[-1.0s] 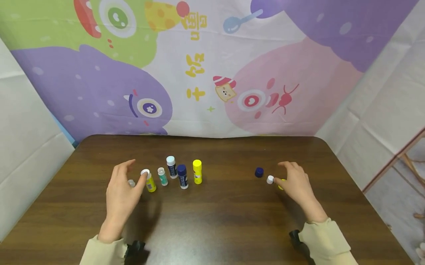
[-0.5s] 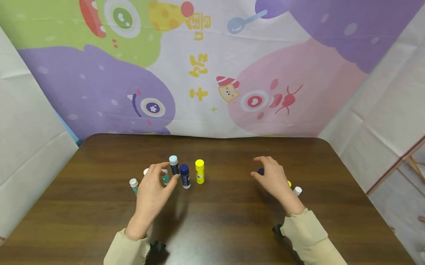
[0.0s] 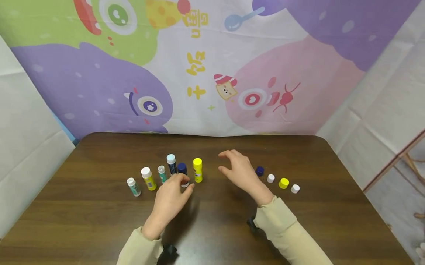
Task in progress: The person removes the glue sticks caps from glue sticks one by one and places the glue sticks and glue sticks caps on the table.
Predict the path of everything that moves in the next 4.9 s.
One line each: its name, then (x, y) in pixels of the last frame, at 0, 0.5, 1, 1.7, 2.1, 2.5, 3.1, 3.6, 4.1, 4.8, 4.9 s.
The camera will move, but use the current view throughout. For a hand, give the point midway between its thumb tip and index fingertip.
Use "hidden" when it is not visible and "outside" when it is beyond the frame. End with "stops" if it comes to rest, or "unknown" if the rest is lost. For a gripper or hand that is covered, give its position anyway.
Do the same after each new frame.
yellow glue stick: (198, 174) (198, 174) (202, 178) (208, 179) (209, 178) (210, 179) (211, 181) (212, 181) (213, 182) (212, 178) (211, 177)
yellow glue stick cap: (197, 162) (197, 162) (202, 167) (212, 170) (219, 171) (221, 172) (222, 175) (222, 176) (224, 176) (233, 168) (233, 169)
left hand: (190, 181) (195, 180) (198, 177) (209, 178) (209, 176) (211, 177) (212, 178) (213, 179) (213, 180) (211, 176) (212, 174)
right hand: (217, 161) (197, 159) (198, 165) (208, 167) (211, 169) (213, 169) (214, 172) (215, 173) (217, 174) (228, 166) (227, 166)

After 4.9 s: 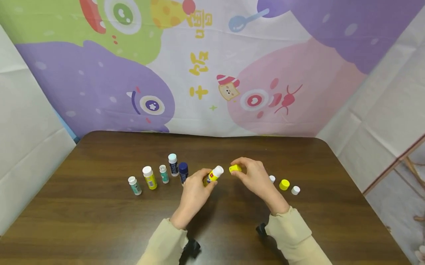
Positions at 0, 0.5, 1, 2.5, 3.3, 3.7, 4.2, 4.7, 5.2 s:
yellow glue stick: (212, 177) (212, 166) (206, 162) stops
navy blue glue stick: (184, 177) (184, 177) (184, 177) hidden (182, 179) (185, 179) (191, 177) (198, 178) (197, 178)
navy blue glue stick cap: (183, 166) (183, 166) (183, 166) (183, 166) (182, 168) (189, 170) (202, 172) (212, 174) (224, 168)
left hand: (213, 174) (212, 164) (205, 160) (189, 155) (183, 172) (186, 174) (194, 174) (201, 176) (198, 177)
right hand: (228, 166) (228, 163) (227, 163) (214, 152) (181, 165) (183, 167) (197, 170) (207, 173) (217, 168)

